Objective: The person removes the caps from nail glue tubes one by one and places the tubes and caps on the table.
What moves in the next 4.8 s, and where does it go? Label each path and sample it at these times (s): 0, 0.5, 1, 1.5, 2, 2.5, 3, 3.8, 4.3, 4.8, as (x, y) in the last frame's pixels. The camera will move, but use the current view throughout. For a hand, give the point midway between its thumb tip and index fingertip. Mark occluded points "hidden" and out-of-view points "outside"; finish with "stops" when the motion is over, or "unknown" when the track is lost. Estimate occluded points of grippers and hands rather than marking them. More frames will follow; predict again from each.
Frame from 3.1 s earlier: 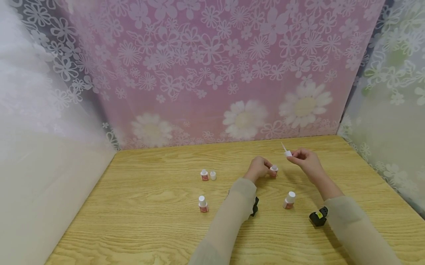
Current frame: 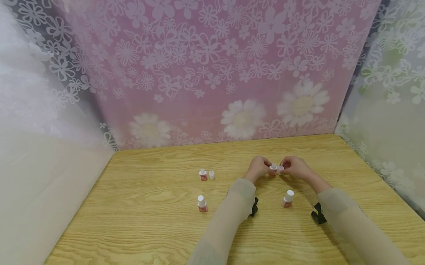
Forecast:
left hand: (278, 170) (278, 170) (278, 169) (276, 161) (276, 169) (259, 178) (236, 182) (205, 190) (201, 196) (207, 203)
right hand: (283, 169) (283, 170) (284, 168) (288, 160) (288, 166) (271, 177) (248, 184) (216, 190) (206, 197) (203, 199)

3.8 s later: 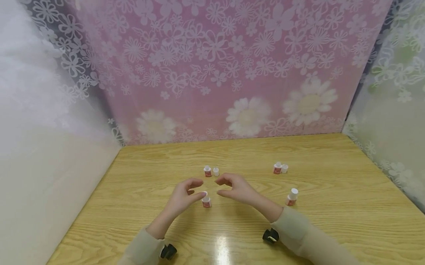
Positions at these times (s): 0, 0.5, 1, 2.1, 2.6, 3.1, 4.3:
left hand: (210, 187) (206, 192) (211, 199) (212, 202) stops
right hand: (220, 187) (211, 193) (207, 195) stops

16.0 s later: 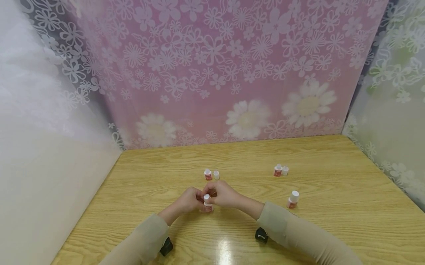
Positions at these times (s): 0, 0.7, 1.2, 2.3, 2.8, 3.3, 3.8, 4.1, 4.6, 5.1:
white glue cap with brush: (207, 198) (206, 198) (206, 198) (206, 190) (206, 191) (206, 191) (210, 187) (212, 186) (217, 181) (220, 178)
right hand: (208, 198) (210, 200) (209, 199) (209, 190) (209, 191) (209, 191) (212, 187) (214, 183) (220, 179) (225, 176)

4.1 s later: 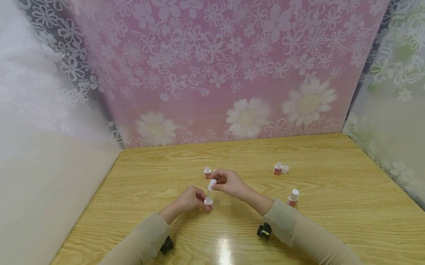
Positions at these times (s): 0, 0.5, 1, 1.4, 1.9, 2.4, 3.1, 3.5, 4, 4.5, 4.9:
white glue cap with brush: (212, 185) (217, 180) (220, 177) (223, 175) (224, 175) (225, 175) (224, 177) (224, 179) (221, 186) (218, 193) (217, 197)
right hand: (214, 182) (220, 177) (225, 174) (228, 174) (231, 176) (232, 176) (228, 176) (227, 179) (225, 186) (222, 194) (222, 197)

